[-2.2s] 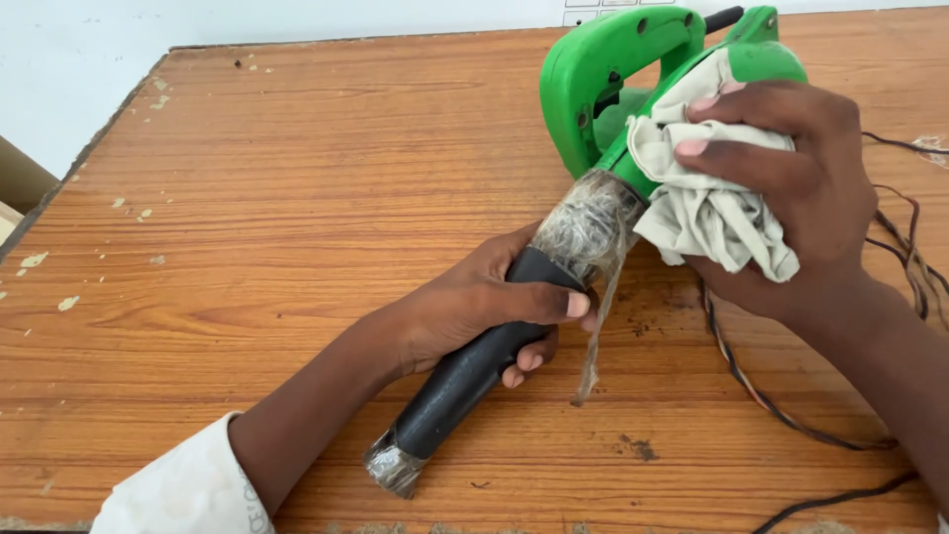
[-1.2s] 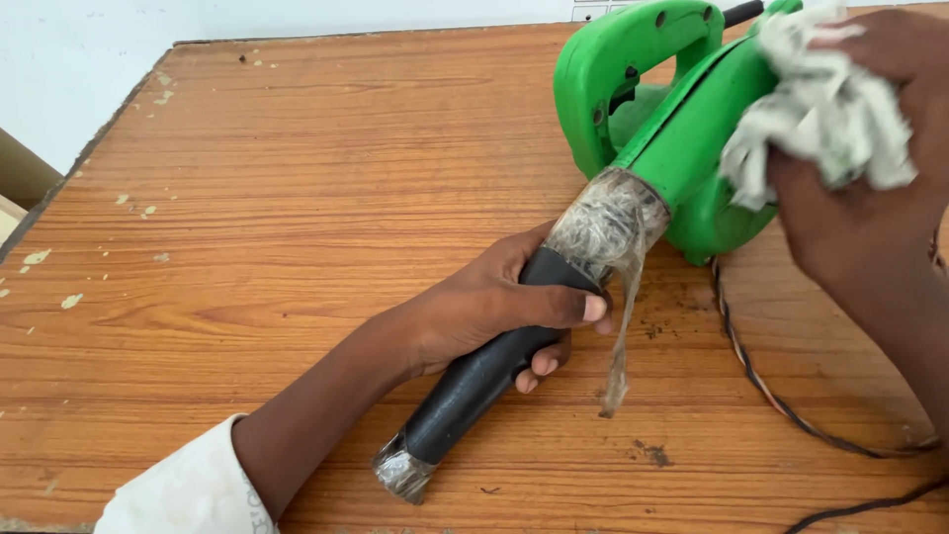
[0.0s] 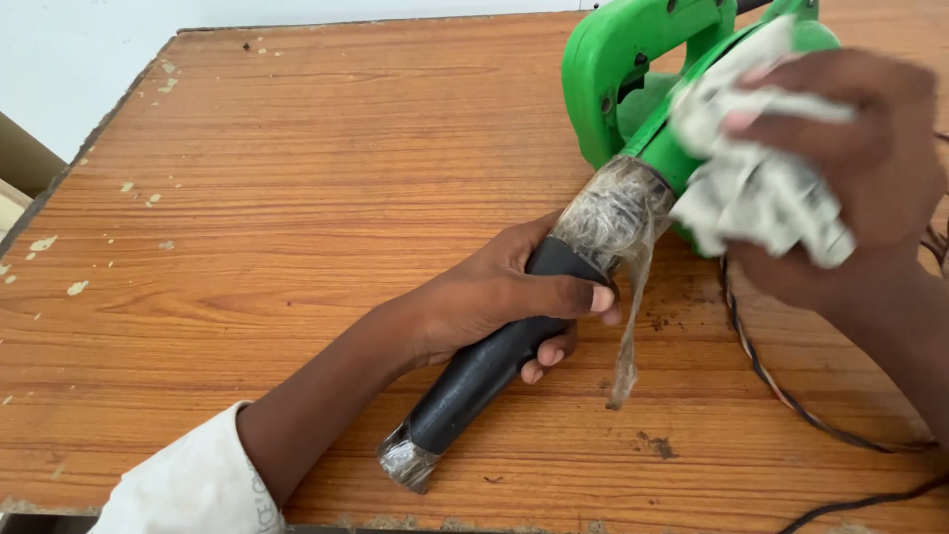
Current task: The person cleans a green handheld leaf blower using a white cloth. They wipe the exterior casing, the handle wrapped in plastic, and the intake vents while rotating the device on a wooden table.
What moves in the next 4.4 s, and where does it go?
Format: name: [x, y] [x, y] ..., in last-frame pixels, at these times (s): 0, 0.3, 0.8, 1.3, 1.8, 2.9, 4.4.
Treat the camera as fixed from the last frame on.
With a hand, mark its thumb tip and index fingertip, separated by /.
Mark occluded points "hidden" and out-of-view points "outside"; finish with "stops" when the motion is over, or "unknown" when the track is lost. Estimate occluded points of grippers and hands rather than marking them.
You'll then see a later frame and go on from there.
green handheld blower: [655, 145] [672, 143] [662, 128] [682, 152] [681, 143] [680, 112] [711, 96]
white cloth: [756, 163] [820, 124] [730, 200] [789, 152] [851, 102] [704, 246] [702, 232]
left hand: [607, 299]/[610, 254] [609, 303]/[610, 259] [612, 306]/[613, 258] [609, 310]/[610, 263] [606, 305]/[608, 257] [594, 312]/[600, 264] [616, 268]/[601, 270]
right hand: [719, 170]/[750, 110] [740, 151]/[794, 97] [676, 213]/[724, 148] unknown

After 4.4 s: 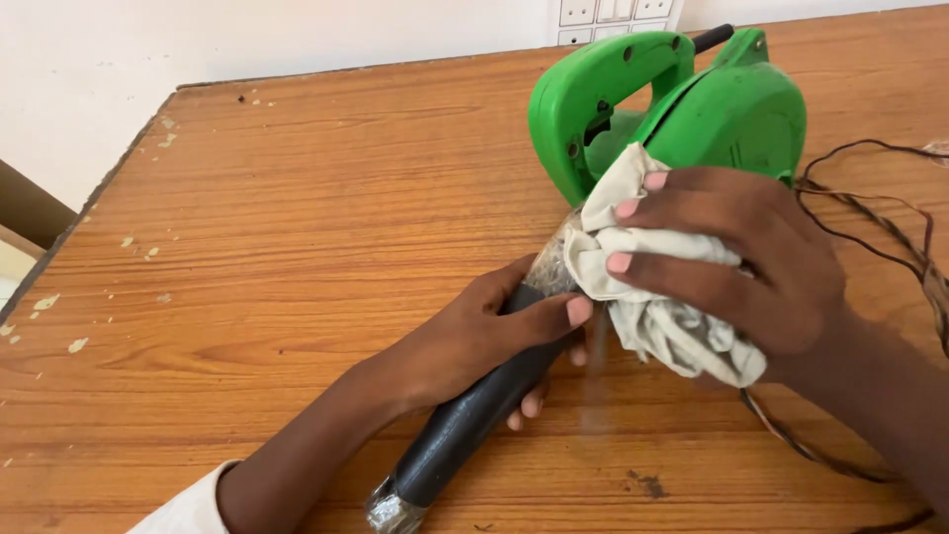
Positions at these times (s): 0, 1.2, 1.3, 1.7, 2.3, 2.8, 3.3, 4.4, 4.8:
green handheld blower: [660, 136] [615, 190] [616, 176] [629, 190] [625, 184] [629, 183] [603, 178] [624, 186] [609, 182]
white cloth: [660, 267] [709, 232] [686, 267] [763, 188] [763, 189] [698, 287] [681, 247] [756, 178] [696, 227]
left hand: [583, 305]/[576, 302] [582, 356]/[572, 267] [580, 362]/[573, 268] [575, 362]/[579, 262] [571, 359]/[568, 257] [572, 363]/[567, 255] [568, 357]/[562, 256] [574, 361]/[568, 256] [571, 358]/[566, 264]
right hand: [632, 275]/[631, 230] [627, 245]/[655, 183] [624, 260]/[643, 211] [673, 205]/[732, 130] [648, 270]/[658, 238] [667, 272]/[672, 231] [672, 303]/[682, 264] [629, 238]/[663, 181] [621, 237]/[652, 190]

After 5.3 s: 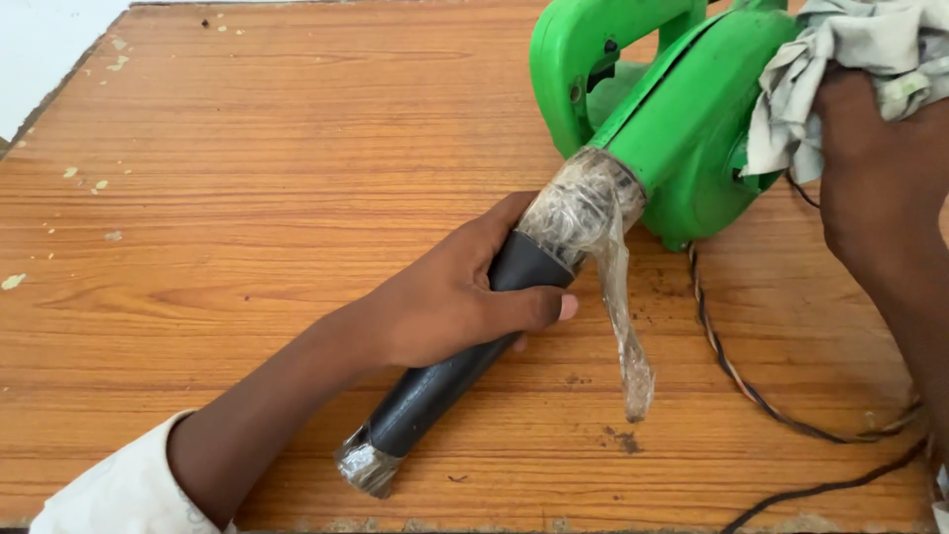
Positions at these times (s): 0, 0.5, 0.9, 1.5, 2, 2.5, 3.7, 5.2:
green handheld blower: [645, 133] [644, 142] [642, 139] [643, 137] [660, 140] [649, 143] [613, 145] [605, 141]
white cloth: [838, 67] [764, 164] [852, 72] [846, 95] [848, 133] [856, 102] [846, 111] [798, 175]
left hand: [574, 309]/[567, 214] [575, 318]/[563, 211] [562, 313]/[552, 211] [554, 315]/[552, 211] [571, 322]/[561, 218] [565, 314]/[555, 217] [461, 235]/[458, 143] [453, 232]/[452, 142]
right hand: [809, 77]/[802, 62] [779, 162]/[808, 115] [857, 91]/[835, 74] [828, 115]/[862, 83] [786, 124]/[839, 71] [833, 105]/[843, 85] [828, 128]/[835, 97] [786, 156]/[786, 183]

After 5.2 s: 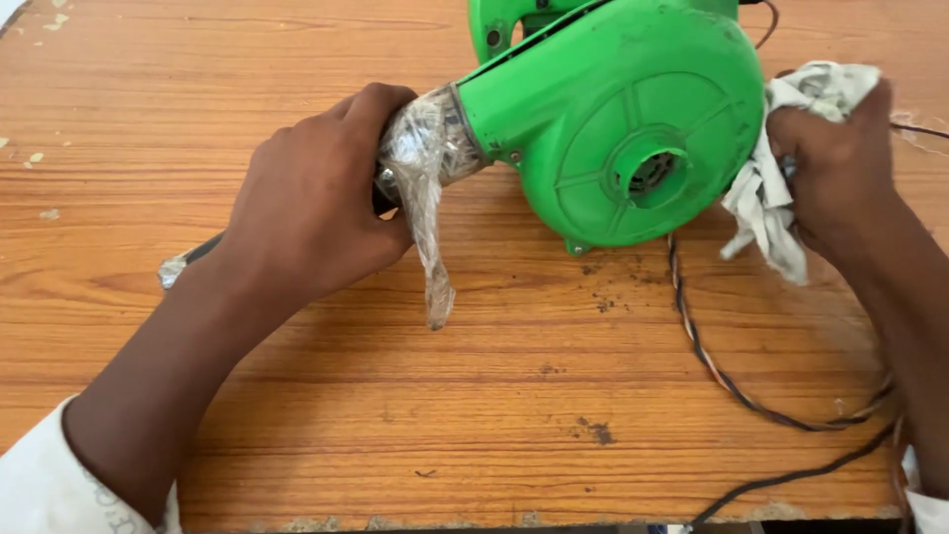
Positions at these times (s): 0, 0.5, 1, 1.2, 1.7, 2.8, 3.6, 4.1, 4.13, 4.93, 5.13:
white cloth: [781, 148] [802, 80] [804, 72] [793, 73] [809, 83] [792, 163] [806, 124] [798, 181] [796, 179] [819, 104] [827, 87]
right hand: [770, 129]/[769, 158] [811, 74]/[798, 79] [804, 74]/[779, 71] [792, 101]/[783, 86] [808, 93]/[790, 101] [777, 125]/[773, 136] [805, 111]/[789, 134] [764, 109]/[734, 140] [763, 108]/[731, 139] [855, 103]/[835, 110] [938, 95]/[911, 100]

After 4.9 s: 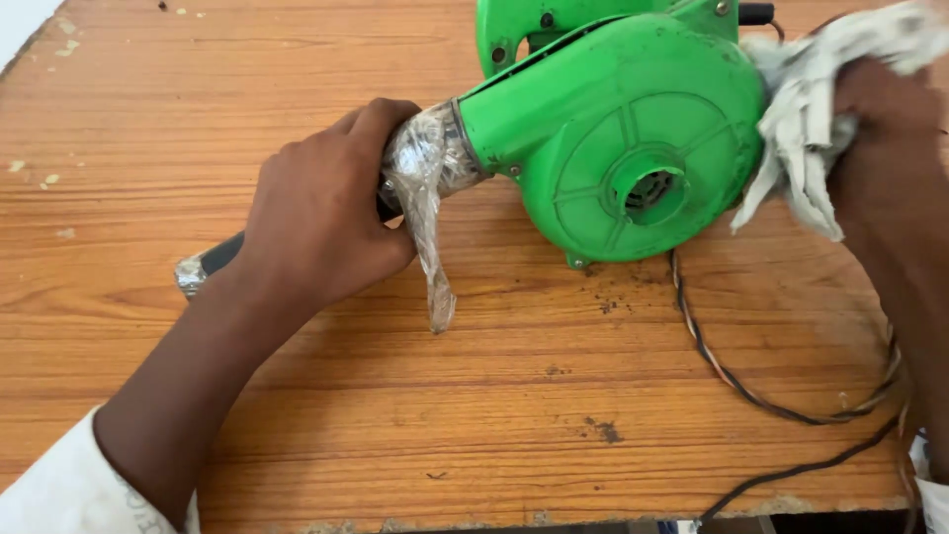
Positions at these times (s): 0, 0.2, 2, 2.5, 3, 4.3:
green handheld blower: [583, 119] [586, 120] [585, 138] [585, 136] [619, 209] [554, 217]
white cloth: [813, 104] [820, 87] hidden hidden [905, 80] [751, 179]
left hand: [416, 216]/[416, 119] [417, 218]/[417, 122] [397, 171]/[398, 62] [363, 158]/[374, 47] [468, 192]/[432, 36] [414, 178]/[462, 78]
right hand: [849, 102]/[828, 109] [930, 93]/[903, 98] unknown

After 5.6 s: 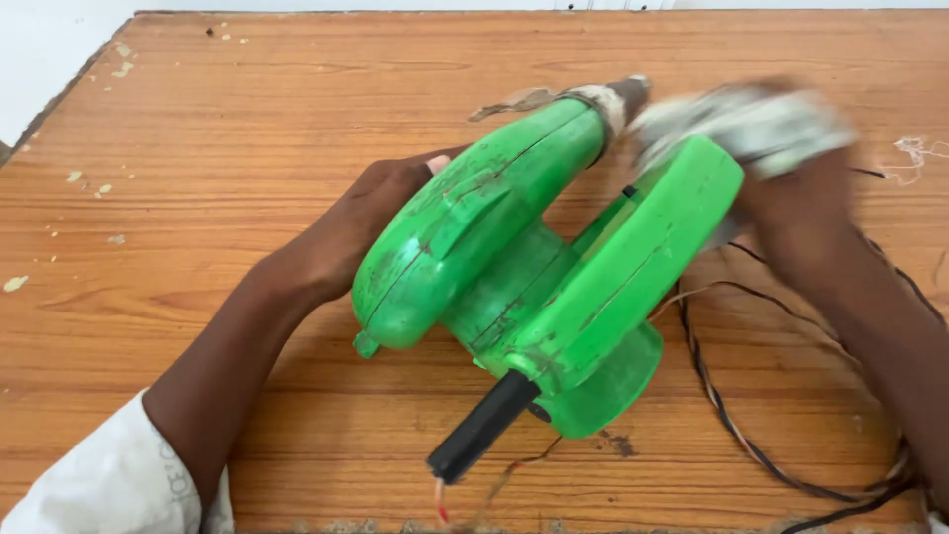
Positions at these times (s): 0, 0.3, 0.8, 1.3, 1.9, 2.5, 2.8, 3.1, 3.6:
green handheld blower: [534, 267] [506, 281] [519, 279] [523, 252] [519, 226] [526, 221] stops
white cloth: [734, 131] [750, 149] [761, 132] [753, 154] [764, 135] [793, 137] [777, 137] [802, 133] [786, 147]
left hand: [437, 152]/[491, 147] [441, 159]/[499, 161] [383, 141]/[488, 134] [449, 281]/[488, 129] [452, 237]/[460, 156] [456, 233]/[465, 153] [461, 238]/[468, 161] [459, 236]/[466, 155] [462, 238]/[469, 163]
right hand: [714, 167]/[736, 111] [703, 154]/[768, 96] [748, 128]/[751, 107] [703, 169]/[743, 98] [741, 137]/[752, 99] [782, 128]/[784, 112] [767, 142]/[759, 113] [787, 128]/[786, 116] [776, 141]/[771, 112]

